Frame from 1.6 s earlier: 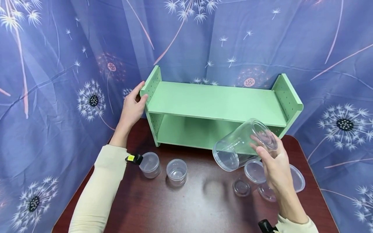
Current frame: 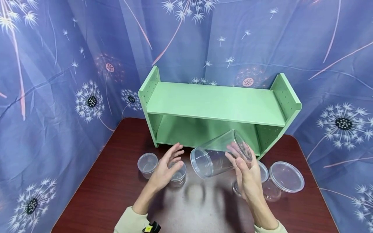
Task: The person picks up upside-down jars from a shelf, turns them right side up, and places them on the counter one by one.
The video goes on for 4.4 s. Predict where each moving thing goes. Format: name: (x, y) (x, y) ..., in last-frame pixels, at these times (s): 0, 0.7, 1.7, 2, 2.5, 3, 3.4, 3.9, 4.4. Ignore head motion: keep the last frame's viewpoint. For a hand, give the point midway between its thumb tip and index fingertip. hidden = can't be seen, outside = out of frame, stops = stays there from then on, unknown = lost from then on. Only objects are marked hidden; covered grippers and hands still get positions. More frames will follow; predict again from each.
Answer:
tall clear plastic jar with lid: (220, 155) (212, 160) (202, 160) (196, 157) (189, 151) (191, 151) (194, 149) (198, 154) (201, 158)
left hand: (182, 152) (194, 166) (189, 162) (182, 159) (174, 152) (172, 147) (178, 143) (187, 145) (196, 149)
right hand: (241, 148) (233, 153) (230, 156) (238, 153) (275, 136) (315, 109) (309, 99) (300, 96) (298, 97)

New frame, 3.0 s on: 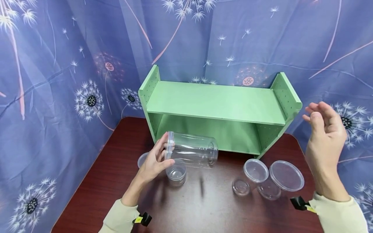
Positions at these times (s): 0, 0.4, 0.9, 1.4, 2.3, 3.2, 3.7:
tall clear plastic jar with lid: (192, 150) (195, 149) (198, 154) (201, 158) (209, 171) (212, 175) (213, 174)
left hand: (172, 146) (178, 142) (187, 144) (196, 148) (211, 162) (216, 168) (217, 168)
right hand: (316, 108) (310, 98) (300, 96) stops

